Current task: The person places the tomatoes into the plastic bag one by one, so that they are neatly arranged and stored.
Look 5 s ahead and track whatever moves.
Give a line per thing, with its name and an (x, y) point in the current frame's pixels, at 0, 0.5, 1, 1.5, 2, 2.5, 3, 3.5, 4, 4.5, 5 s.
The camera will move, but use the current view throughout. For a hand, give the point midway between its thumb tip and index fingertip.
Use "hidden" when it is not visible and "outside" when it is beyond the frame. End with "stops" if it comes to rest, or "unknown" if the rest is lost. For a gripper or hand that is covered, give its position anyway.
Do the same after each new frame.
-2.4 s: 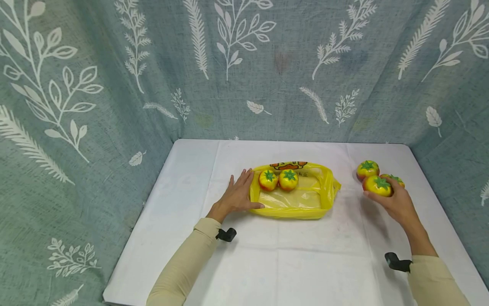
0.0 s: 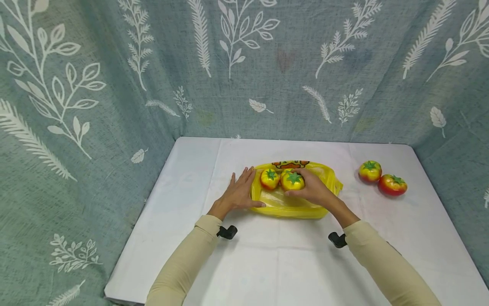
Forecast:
yellow-red tomato: (293, 182) (283, 182) (273, 185) (270, 190) (266, 195) stops
right hand: (280, 181) (270, 181) (260, 184) (256, 189) (253, 194) (254, 196) (253, 196) (257, 196) (254, 195) (261, 195) (272, 192)

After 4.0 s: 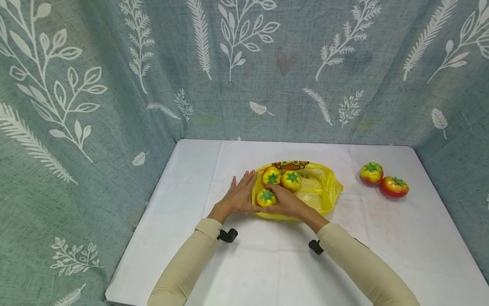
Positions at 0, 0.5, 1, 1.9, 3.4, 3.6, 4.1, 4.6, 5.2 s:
right hand: (254, 197) (262, 197) (273, 194) (312, 193) (394, 190) (397, 191) (394, 192) (390, 190) (388, 187)

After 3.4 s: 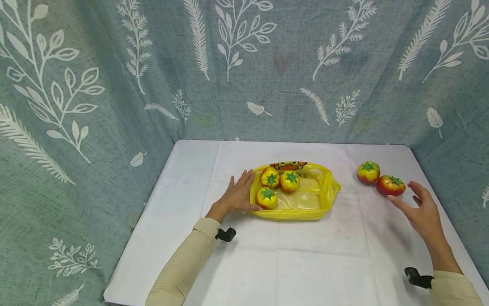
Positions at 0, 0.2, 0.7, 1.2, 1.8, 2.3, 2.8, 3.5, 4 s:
red and yellow tomato: (390, 185) (390, 185) (390, 185) (390, 185) (391, 187) (390, 187) (391, 187) (387, 173) (362, 170)
right hand: (391, 188) (393, 190) (390, 191) (387, 189) (385, 185) (384, 185) (384, 184) (378, 169) (350, 167)

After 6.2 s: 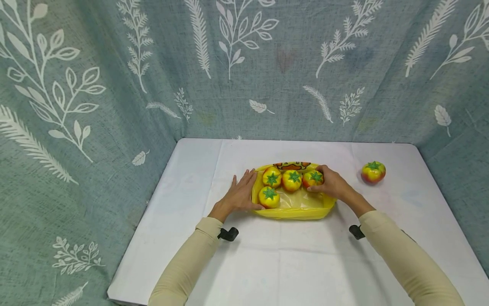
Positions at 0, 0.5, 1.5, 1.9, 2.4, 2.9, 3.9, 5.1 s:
right hand: (302, 179) (303, 178) (332, 167) (354, 164) (368, 167) (365, 167) (363, 169) unknown

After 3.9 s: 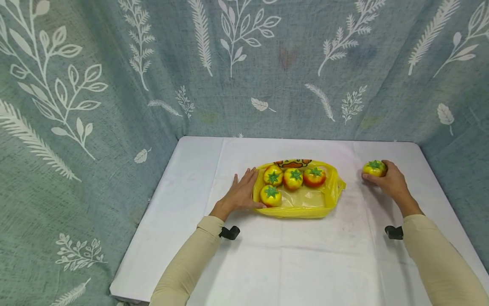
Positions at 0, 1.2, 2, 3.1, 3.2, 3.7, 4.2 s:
yellow-red tomato: (374, 171) hidden (333, 166) (329, 169) (329, 169) (319, 173) (310, 179)

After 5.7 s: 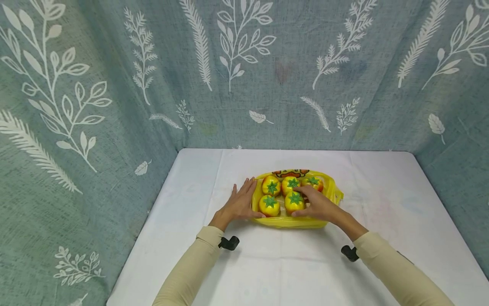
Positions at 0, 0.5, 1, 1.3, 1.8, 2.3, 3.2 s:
right hand: (283, 201) (281, 204) (281, 206) (282, 206) (284, 203) (291, 194) (298, 178)

